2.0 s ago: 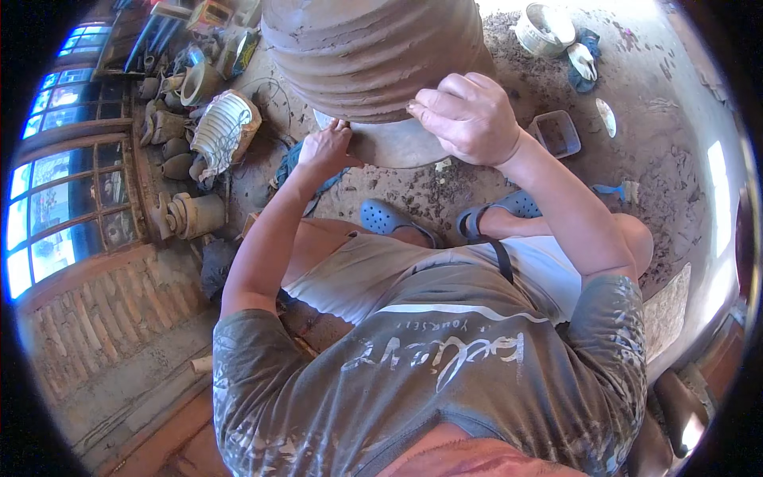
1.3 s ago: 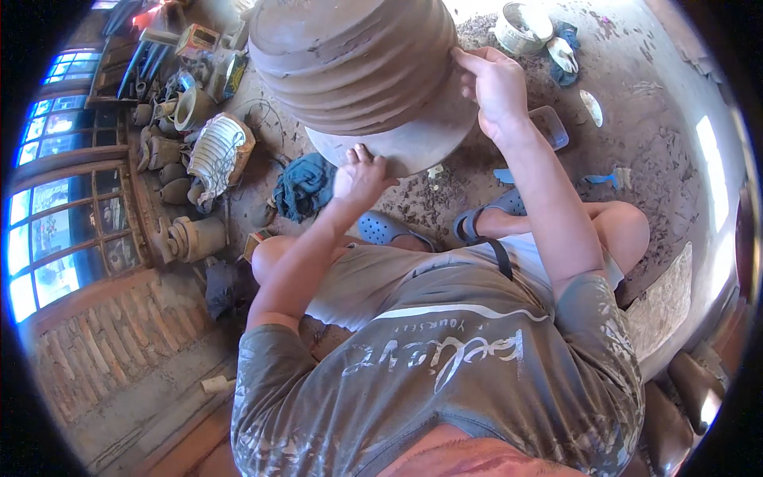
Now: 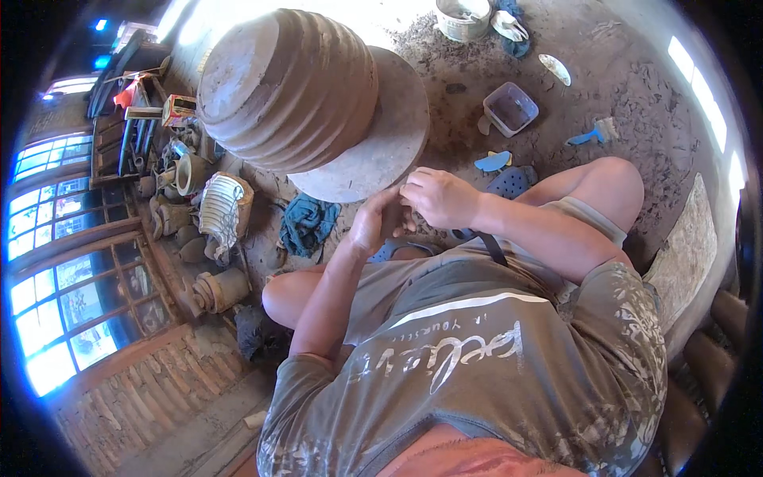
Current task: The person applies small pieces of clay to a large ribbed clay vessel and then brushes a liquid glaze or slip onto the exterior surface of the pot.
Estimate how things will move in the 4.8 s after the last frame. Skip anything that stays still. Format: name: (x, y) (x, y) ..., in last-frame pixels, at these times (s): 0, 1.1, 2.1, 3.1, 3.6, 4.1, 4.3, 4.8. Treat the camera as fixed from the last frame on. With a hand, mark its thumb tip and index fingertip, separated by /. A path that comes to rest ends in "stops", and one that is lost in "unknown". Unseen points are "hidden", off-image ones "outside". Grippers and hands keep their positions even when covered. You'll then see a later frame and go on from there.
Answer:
round pottery turntable: (372, 145) (370, 155) (382, 155) (390, 115) (372, 147) (372, 147) (372, 147) (354, 157)
small lump of clay: (402, 205) (343, 184) hidden hidden (358, 180) (387, 196) (389, 201) (374, 160)
left hand: (388, 183)/(410, 201) (371, 202)/(330, 169) (338, 211)/(313, 175) (382, 182)/(363, 162) (369, 173)/(358, 178) (377, 180)/(399, 198) (386, 185)/(402, 209) (409, 176)/(380, 164)
right hand: (410, 207)/(396, 195) (371, 114)/(371, 102) (385, 58)/(391, 54) (364, 138)/(364, 96) (377, 181)/(386, 176) (400, 203)/(394, 190) (408, 206)/(398, 195) (380, 156)/(377, 147)

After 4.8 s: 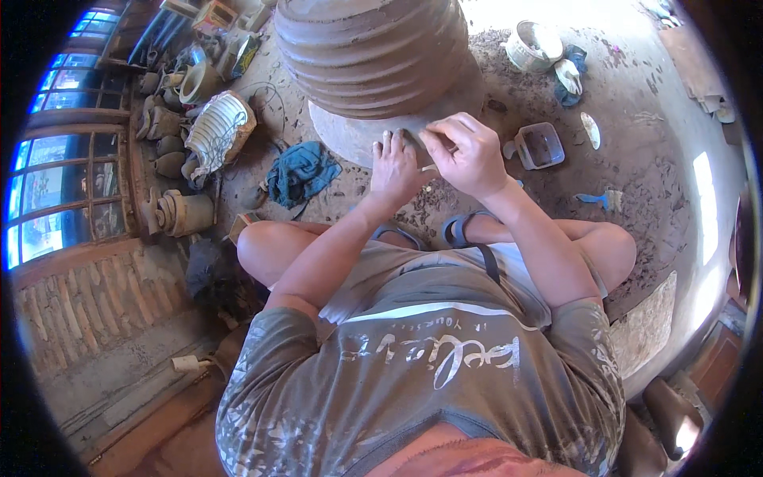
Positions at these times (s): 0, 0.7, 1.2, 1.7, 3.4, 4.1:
large ribbed clay pot: (372, 50) (374, 52) (375, 56) (370, 58) (369, 33) (369, 33)
round pottery turntable: (387, 126) (390, 129) (380, 136) (396, 140) (445, 117) (445, 117)
small lump of clay: (403, 137) (374, 139) (359, 134) (332, 127) (413, 154) (425, 176)
left hand: (431, 166)/(407, 143) (407, 171)/(377, 145) (392, 174)/(365, 144) (356, 168)/(333, 144) (423, 162)/(418, 146) (423, 168)/(426, 182)
right hand: (430, 135)/(431, 126) (424, 134)/(420, 125) (403, 129)/(396, 119) (439, 117)/(433, 111) (445, 144)/(449, 126) (439, 185)/(438, 171)

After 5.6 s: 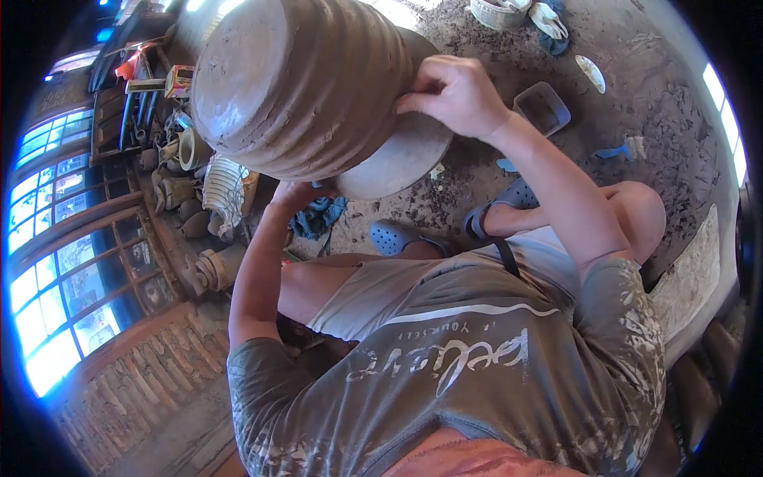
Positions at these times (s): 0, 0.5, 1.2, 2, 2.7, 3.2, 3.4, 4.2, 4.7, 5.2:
large ribbed clay pot: (300, 83) (298, 80) (303, 76) (300, 80) (313, 78) (313, 78) (313, 78) (313, 78) (317, 78) (320, 82)
round pottery turntable: (398, 155) (399, 152) (412, 131) (402, 148) (381, 161) (381, 161) (381, 161) (363, 162) (346, 169) (352, 168)
small lump of clay: hidden hidden hidden hidden (374, 155) (405, 201) (409, 196) (387, 158) (393, 153) (363, 161)
left hand: (334, 198)/(329, 160) (344, 194)/(334, 156) (377, 184)/(367, 160) (404, 188)/(369, 170) (394, 172)/(384, 163) (397, 182)/(415, 206) (395, 170)/(412, 187) (418, 179)/(400, 168) (419, 169)/(417, 162) (381, 185)/(380, 180)
right hand: (402, 103)/(421, 89) (415, 72)/(404, 47) (365, 193)/(361, 147) (403, 41)/(407, 49) (386, 183)/(388, 170) (411, 206)/(408, 193) (419, 189)/(419, 179) (401, 172)/(397, 163) (357, 165)/(346, 165) (354, 169)/(354, 165)

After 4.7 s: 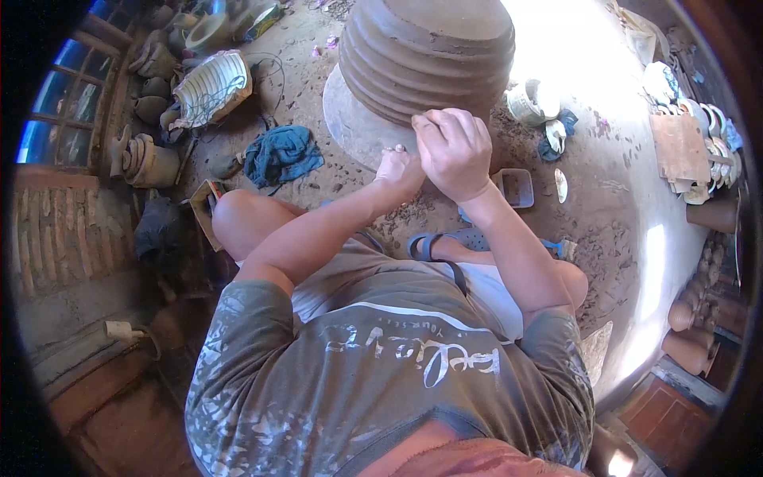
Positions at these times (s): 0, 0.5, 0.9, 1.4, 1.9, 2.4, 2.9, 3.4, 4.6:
large ribbed clay pot: (426, 55) (425, 59) (421, 62) (415, 61) (418, 56) (414, 51) (409, 44) (407, 43) (414, 47)
round pottery turntable: (376, 131) (384, 134) (391, 144) (405, 145) (408, 141) (395, 140) (425, 137) (435, 131) (410, 140)
small lump of clay: (398, 149) (371, 140) (348, 122) (337, 115) (390, 160) (385, 151) (380, 141) hidden (364, 149)
left hand: (411, 174)/(412, 168) (372, 168)/(372, 164) (343, 145)/(343, 141) (337, 139)/(337, 136) (391, 188)/(395, 180) (442, 193)/(448, 188) (390, 174)/(381, 150) (371, 176)/(360, 146) (391, 156)/(362, 149)
right hand: (422, 129)/(420, 122) (419, 129)/(421, 127) (427, 130)/(429, 131) (498, 123)/(502, 119) (497, 94)/(494, 101) (465, 108)/(459, 119) (480, 109)/(497, 90) (414, 158)/(440, 118) (475, 143)/(476, 135)

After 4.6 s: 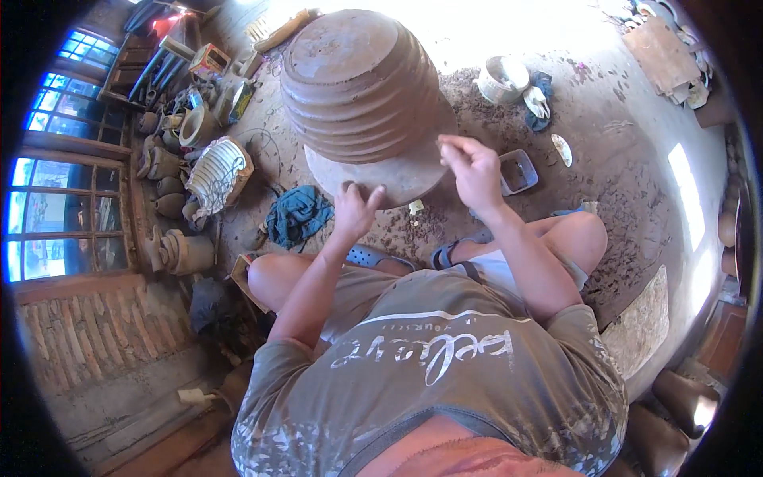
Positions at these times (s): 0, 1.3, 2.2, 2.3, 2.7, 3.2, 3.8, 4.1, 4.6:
round pottery turntable: (391, 169) (403, 177) (393, 172) (399, 168) (403, 159) (387, 170) (384, 172) stops
small lump of clay: (358, 191) hidden hidden hidden hidden (398, 210) (373, 185) (365, 183) (352, 180)
left hand: (382, 189)/(358, 191) (355, 208)/(339, 159) (404, 205)/(364, 187) (406, 205)/(365, 185) (389, 200)/(363, 187) (397, 199)/(406, 222) (387, 181)/(371, 188) (408, 205)/(374, 188) (373, 215)/(353, 191)
right hand: (440, 153)/(440, 144) (443, 100)/(445, 93) (426, 129)/(433, 99) (442, 107)/(442, 88) (397, 187)/(391, 165) (410, 226)/(408, 219) (424, 171)/(424, 161) (409, 135)/(412, 128) (389, 138)/(413, 137)

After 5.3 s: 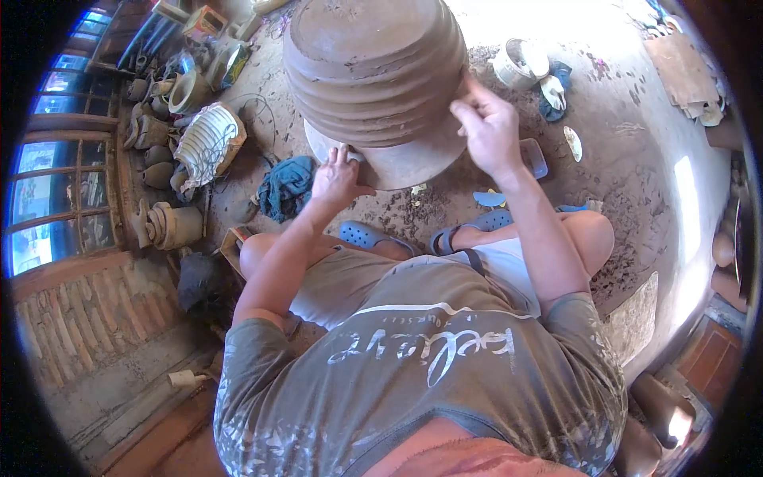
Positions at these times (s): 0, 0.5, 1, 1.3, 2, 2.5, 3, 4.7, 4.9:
round pottery turntable: (396, 155) (373, 154) (418, 149) (418, 149) (398, 152) (392, 157) (351, 150) (392, 154) (392, 153)
small lump of clay: (352, 156) (366, 158) (380, 161) (408, 198) (347, 160) hidden hidden hidden hidden
left hand: (372, 195)/(350, 172) (422, 179)/(412, 156) (398, 185)/(393, 166) (411, 199)/(410, 214) (362, 162)/(343, 155) (397, 182)/(378, 171) (407, 178)/(397, 169) (389, 197)/(377, 181) (435, 206)/(424, 190)
right hand: (455, 106)/(462, 78) (406, 143)/(442, 93) (406, 179)/(414, 176) (413, 215)/(410, 199) (440, 196)/(435, 187) (446, 174)/(450, 169) (371, 135)/(367, 132) (466, 77)/(464, 81) (467, 71)/(465, 77)

